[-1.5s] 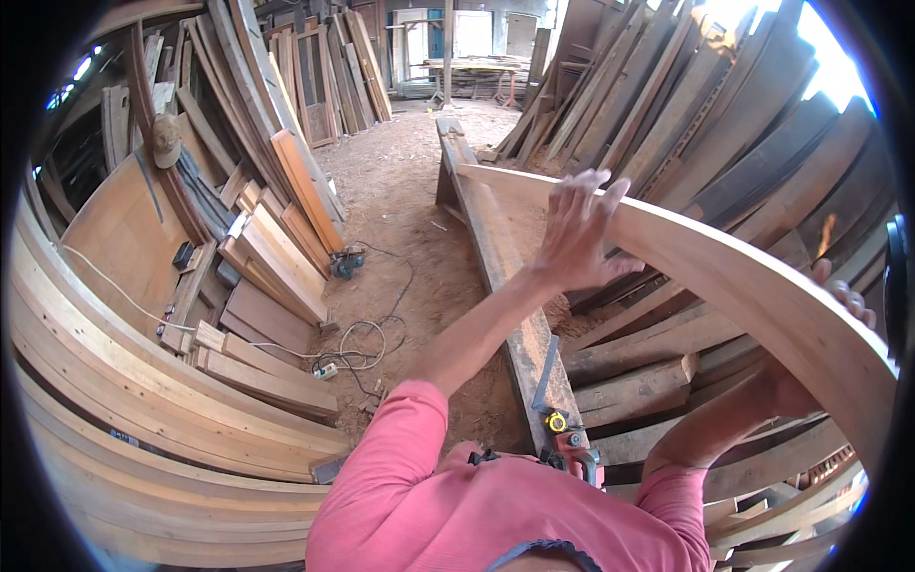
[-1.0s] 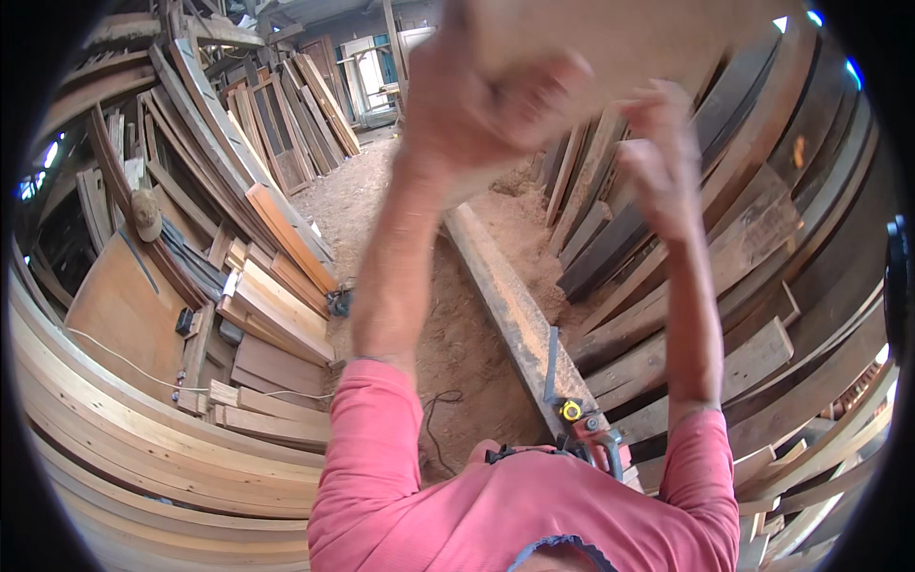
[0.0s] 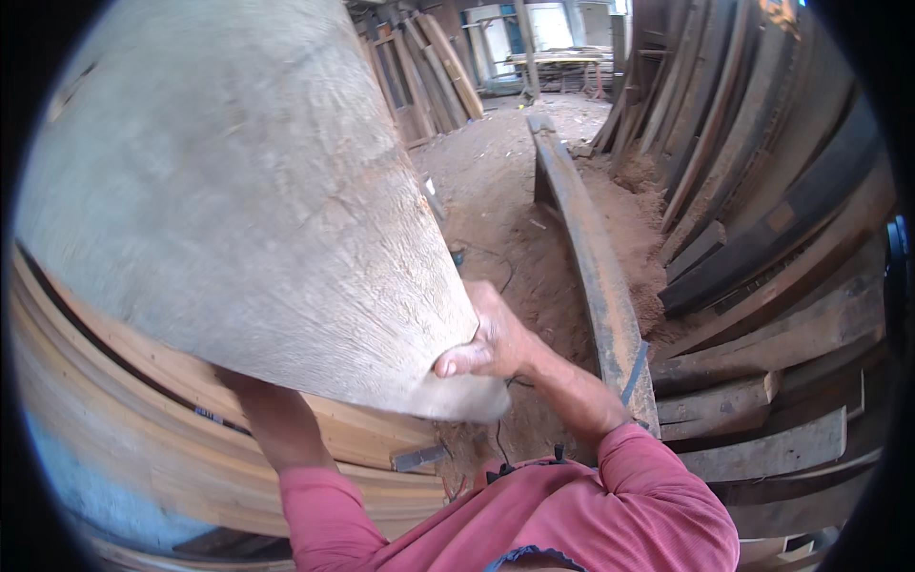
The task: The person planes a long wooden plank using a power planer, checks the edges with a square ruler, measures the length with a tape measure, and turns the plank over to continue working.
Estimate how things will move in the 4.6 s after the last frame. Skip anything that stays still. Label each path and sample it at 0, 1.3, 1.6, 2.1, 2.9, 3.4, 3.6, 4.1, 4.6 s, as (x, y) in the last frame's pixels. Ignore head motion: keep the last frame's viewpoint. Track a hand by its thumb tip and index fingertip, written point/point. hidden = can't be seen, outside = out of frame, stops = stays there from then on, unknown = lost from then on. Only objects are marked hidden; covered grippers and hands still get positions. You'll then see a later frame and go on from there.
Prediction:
long pale wooden plank: (272, 214) (542, 285) (547, 305) (541, 323) (535, 341) (539, 341) (534, 367) (541, 383) (572, 356)
left hand: (386, 370)/(380, 356) (496, 479)/(500, 485) (495, 487)/(501, 495) (496, 502)/(503, 512) (497, 444)/(501, 454) (497, 416)/(488, 418) (478, 480)/(474, 474) (501, 453)/(496, 457) (519, 490)/(513, 493)
right hand: (430, 374)/(421, 308) (563, 302)/(531, 305) (561, 313)/(537, 317) (552, 340)/(531, 346) (539, 427)/(526, 440) (525, 416)/(512, 431) (544, 381)/(530, 398) (545, 454)/(537, 461) (534, 481)/(544, 481)

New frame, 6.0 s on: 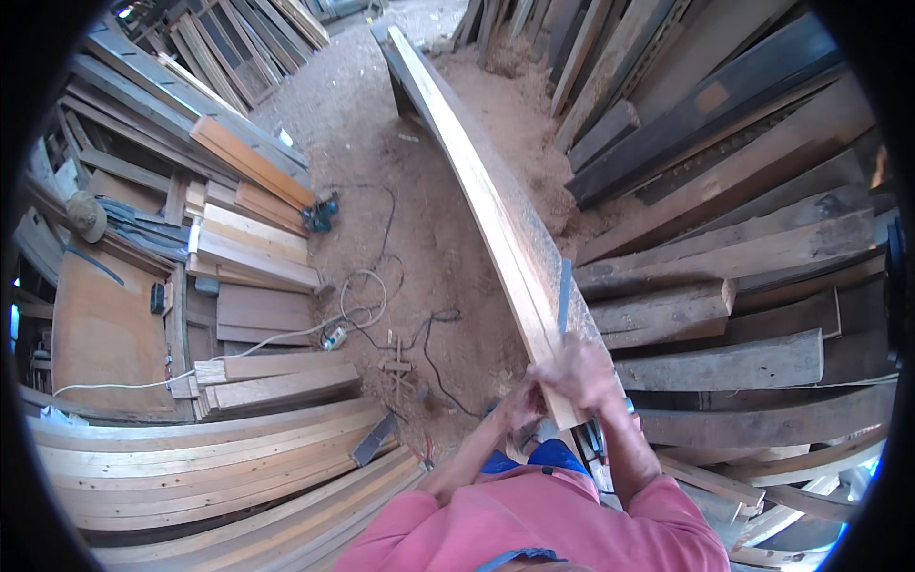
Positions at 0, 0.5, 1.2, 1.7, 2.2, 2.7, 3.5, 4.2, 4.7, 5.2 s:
long pale wooden plank: (496, 229) (471, 134) (364, 179) (320, 241) (355, 259) (349, 247) (473, 246) (522, 221) (506, 224) (550, 215)
metal try square: (563, 297) (563, 297) (563, 297) (563, 297) (563, 297) (568, 303) (546, 296) (384, 314) (463, 80) (523, 121)
left hand: (537, 377)/(558, 381) (470, 261)/(563, 200) (355, 323)/(452, 265) (299, 377)/(383, 309) (325, 385)/(414, 331) (347, 394)/(398, 371) (441, 365)/(512, 316) (391, 328)/(376, 314) (383, 216)/(391, 207) (458, 202)/(462, 193)
right hand: (543, 372)/(569, 346) (520, 430)/(685, 229) outside (680, 347)/(640, 295) (568, 363)/(570, 352) (565, 355)/(562, 338) (566, 357)/(562, 320) (577, 397)/(687, 297) (534, 408)/(639, 314) (544, 424)/(671, 327)

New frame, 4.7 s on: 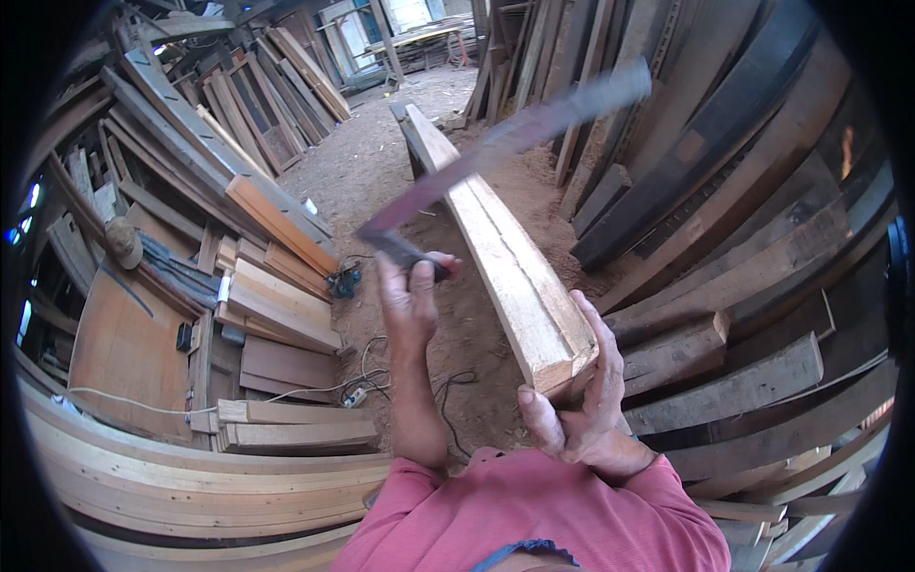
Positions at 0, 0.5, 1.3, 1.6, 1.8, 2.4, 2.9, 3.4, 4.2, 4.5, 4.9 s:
long pale wooden plank: (493, 250) (513, 238) (552, 313) (523, 303) (521, 300) (513, 287) (509, 283) (503, 279) (570, 277) (546, 279) (513, 284)
metal try square: (472, 162) (522, 189) (395, 331) hidden hidden hidden hidden hidden (730, 374) (744, 350) (723, 329)
yellow tape measure: (586, 416) (586, 416) (586, 416) (586, 416) (586, 416) (591, 402) (796, 357) (818, 346) stops
left hand: (416, 260)/(421, 256) (471, 256)/(474, 249) (395, 341)/(376, 338) (537, 386)/(496, 368) (560, 395)/(522, 380) (556, 394)/(526, 381) (548, 394)/(516, 379) (540, 388)/(507, 378) (666, 430)/(678, 400) (584, 415)/(586, 388) (540, 405)/(508, 388)
right hand: (526, 391)/(594, 309) (533, 399)/(613, 311) (558, 449)/(586, 410) (557, 458)/(574, 437) (563, 454)/(579, 435) (589, 416)/(603, 398) (782, 364)/(810, 353) (807, 352)/(835, 342) (707, 416)/(693, 418) (735, 371)/(722, 375) (728, 342)/(725, 345)

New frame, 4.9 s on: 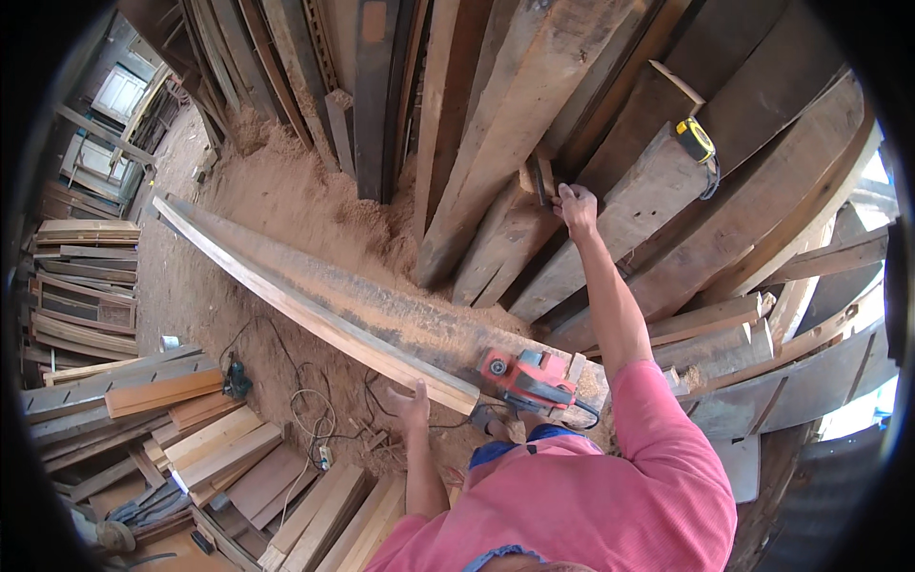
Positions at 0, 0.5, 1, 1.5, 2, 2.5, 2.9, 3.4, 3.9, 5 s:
long pale wooden plank: (303, 315) (306, 318) (307, 319) (329, 313) (329, 325) (344, 337) (321, 322) (359, 336) (320, 324) (331, 328)
red power planer: (530, 379) (530, 379) (530, 379) (536, 376) (520, 387) (478, 389) (382, 344) (471, 382) (382, 351) (394, 352)
left hand: (423, 381)/(388, 386) (439, 376)/(406, 386) (441, 371)/(404, 383) (442, 345)/(410, 357) (442, 352)/(413, 354) (564, 429)/(555, 410) (520, 432)/(503, 424) (464, 391)/(453, 376) (478, 392)/(467, 379) (476, 399)/(466, 386)
right hand: (562, 182)/(563, 185) (550, 203)/(559, 194) (555, 237)/(568, 225) (548, 398)/(553, 374) (530, 394)/(537, 388) (492, 408)/(502, 401) (367, 340)/(382, 343) (481, 395)/(484, 387) (375, 347)/(382, 340) (383, 356)/(390, 347)

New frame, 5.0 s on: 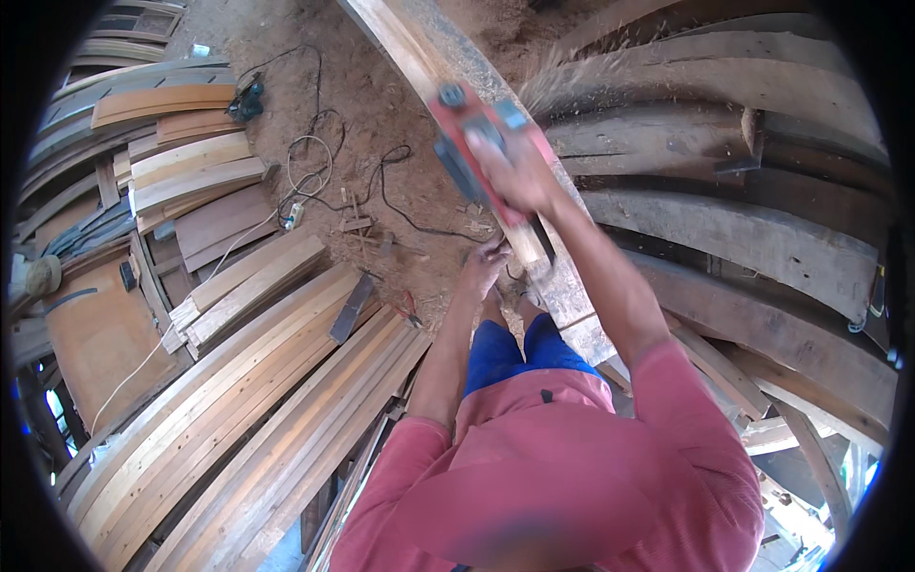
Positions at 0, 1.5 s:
long pale wooden plank: (423, 69) (450, 103)
red power planer: (483, 147) (400, 16)
left hand: (508, 257)/(505, 235) (506, 169)/(480, 170)
right hand: (474, 142)/(481, 138) outside/(389, 6)

